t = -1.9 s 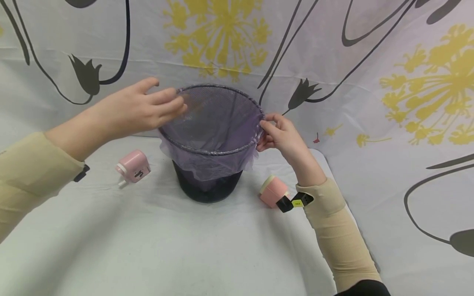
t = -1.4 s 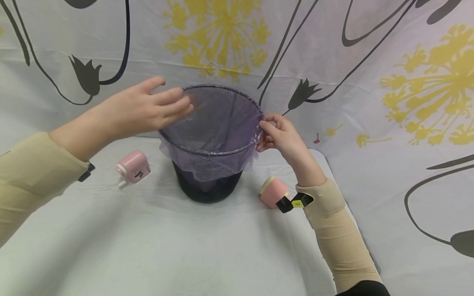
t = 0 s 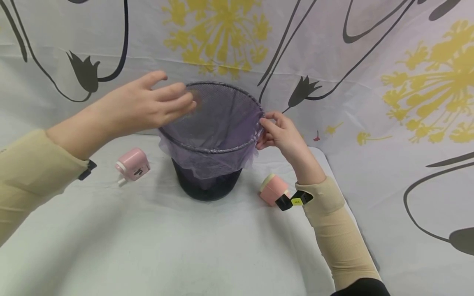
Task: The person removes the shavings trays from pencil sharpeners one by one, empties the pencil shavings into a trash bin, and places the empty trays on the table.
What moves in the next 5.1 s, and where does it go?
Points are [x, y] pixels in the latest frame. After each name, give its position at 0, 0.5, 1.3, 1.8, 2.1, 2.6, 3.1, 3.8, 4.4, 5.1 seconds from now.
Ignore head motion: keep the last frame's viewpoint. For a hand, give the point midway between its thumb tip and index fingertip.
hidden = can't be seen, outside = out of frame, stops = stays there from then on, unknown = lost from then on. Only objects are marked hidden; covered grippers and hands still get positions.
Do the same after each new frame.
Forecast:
empty clear pink shavings tray: [193, 100] [186, 101] [187, 99] [186, 98] [179, 92] [167, 88] [152, 90] [140, 96] [126, 102] [131, 122]
left hand: [186, 100] [173, 103] [179, 98] [178, 88] [175, 83] [164, 84] [149, 87] [137, 97] [123, 106] [127, 129]

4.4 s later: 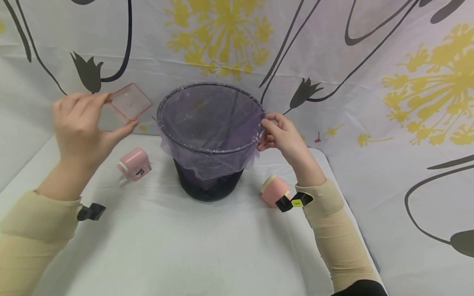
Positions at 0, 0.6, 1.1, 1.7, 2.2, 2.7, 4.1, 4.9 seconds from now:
empty clear pink shavings tray: [130, 103] [134, 123] [133, 131] [139, 149] [146, 161] [152, 166] [154, 178] [153, 181]
left hand: [127, 107] [130, 129] [131, 137] [139, 153] [146, 166] [151, 175] [153, 179] [152, 188]

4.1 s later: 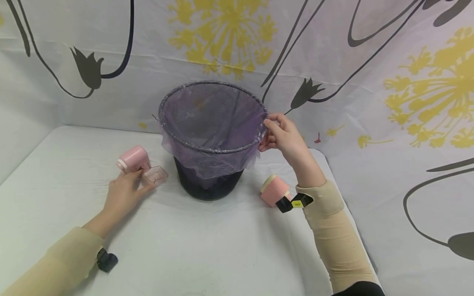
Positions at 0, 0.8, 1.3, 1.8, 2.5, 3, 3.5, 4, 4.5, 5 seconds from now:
left hand: [153, 178] [152, 187] [150, 191] [136, 172] [135, 159] [133, 159] [133, 160] [133, 159] [130, 156] [127, 159]

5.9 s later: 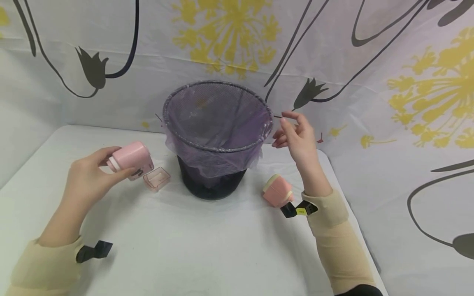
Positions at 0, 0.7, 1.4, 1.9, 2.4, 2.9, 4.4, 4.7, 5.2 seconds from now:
light pink pencil sharpener with white crank: [131, 160] [148, 172] [168, 182] [183, 188] [192, 193] [199, 198] [205, 203] stops
left hand: [130, 160] [149, 174] [167, 184] [183, 190] [192, 195] [199, 200] [206, 204] stops
right hand: [285, 116] [285, 150] [253, 182] [240, 190] [234, 196] [226, 205] [222, 209] [222, 209] [222, 212]

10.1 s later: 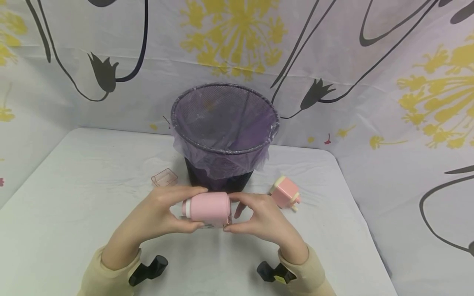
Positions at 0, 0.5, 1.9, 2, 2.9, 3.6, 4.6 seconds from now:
light pink pencil sharpener with white crank: [209, 208] [208, 208] [208, 207] [208, 207] [205, 207] [197, 201] [204, 207]
clear tray filled with pencil shavings: [230, 215] [230, 214] [231, 213] [231, 213] [231, 212] [238, 198] [249, 193]
left hand: [209, 210] [209, 210] [208, 209] [208, 209] [206, 208] [198, 202] [204, 209]
right hand: [230, 215] [231, 214] [232, 214] [232, 214] [236, 212] [250, 202] [261, 198]

